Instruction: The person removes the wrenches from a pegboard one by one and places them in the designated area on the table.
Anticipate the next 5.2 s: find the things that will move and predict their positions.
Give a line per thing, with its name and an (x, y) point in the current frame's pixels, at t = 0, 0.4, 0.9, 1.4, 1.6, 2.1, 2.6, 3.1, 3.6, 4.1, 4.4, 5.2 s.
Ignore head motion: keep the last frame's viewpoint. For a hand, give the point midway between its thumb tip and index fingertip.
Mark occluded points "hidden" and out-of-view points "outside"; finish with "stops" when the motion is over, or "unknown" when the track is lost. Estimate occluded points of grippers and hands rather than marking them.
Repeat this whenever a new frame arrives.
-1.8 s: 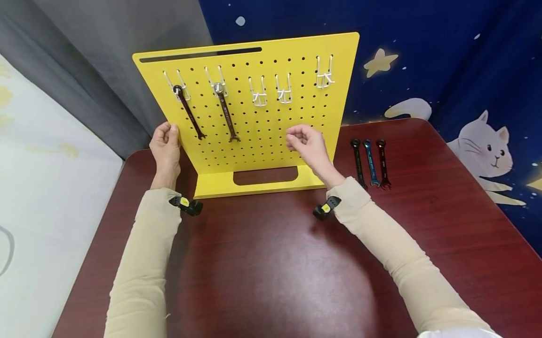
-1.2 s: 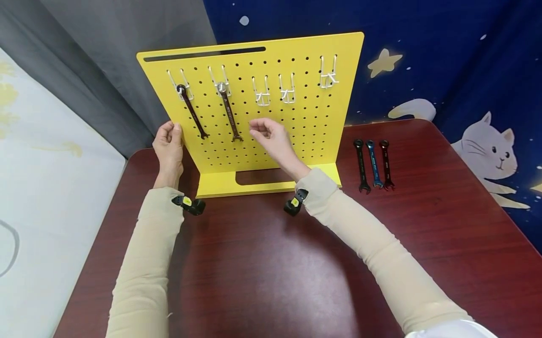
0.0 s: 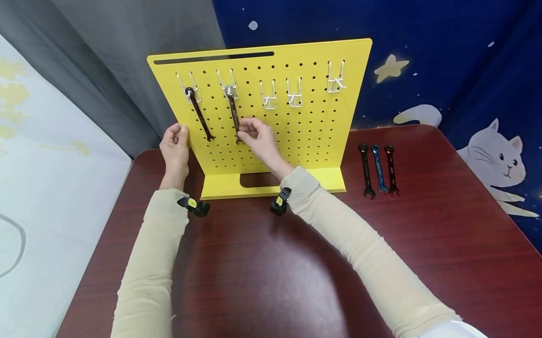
silver combination wrench: (234, 115) (232, 116) (230, 117) (234, 120) (235, 120) (238, 123) (239, 128) (265, 136) (309, 141) (359, 143) (394, 148) (408, 163)
right hand: (233, 128) (231, 128) (229, 129) (231, 131) (232, 132) (235, 135) (237, 140) (263, 148) (304, 152) (353, 152) (386, 155) (404, 167)

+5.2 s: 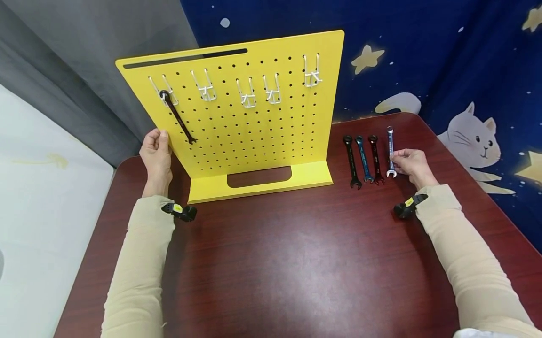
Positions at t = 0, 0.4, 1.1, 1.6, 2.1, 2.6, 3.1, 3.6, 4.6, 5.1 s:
right hand: (387, 157) (387, 158) (387, 161) (387, 161) (387, 162) (388, 146) (350, 134) (296, 136) (216, 136) (192, 133)

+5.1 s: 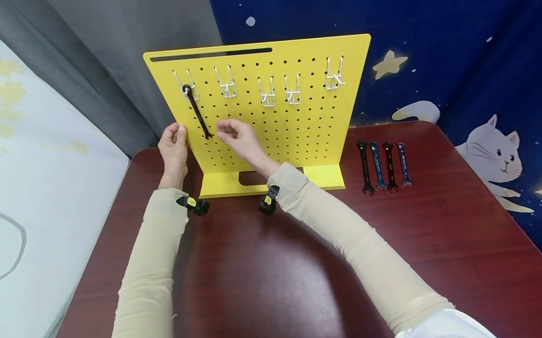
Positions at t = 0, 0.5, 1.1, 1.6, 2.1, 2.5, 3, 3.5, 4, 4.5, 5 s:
purple combination wrench: (197, 112) (197, 112) (197, 113) (196, 116) (198, 118) (199, 118) (200, 124) (199, 124) (223, 128) (264, 135) (302, 142)
right hand: (211, 129) (201, 122) (196, 122) (195, 124) (197, 125) (198, 127) (198, 132) (197, 134) (221, 138) (261, 145) (300, 151)

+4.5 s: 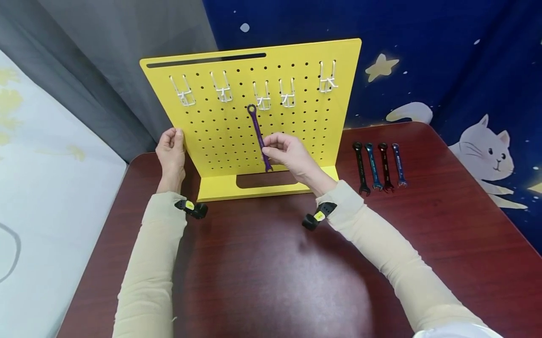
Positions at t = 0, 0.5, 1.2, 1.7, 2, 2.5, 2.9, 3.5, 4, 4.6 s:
purple combination wrench: (260, 138) (298, 144) (370, 147) (408, 152) (413, 155) (411, 161) stops
right hand: (257, 148) (295, 152) (365, 153) (404, 156) (408, 159) (408, 163) stops

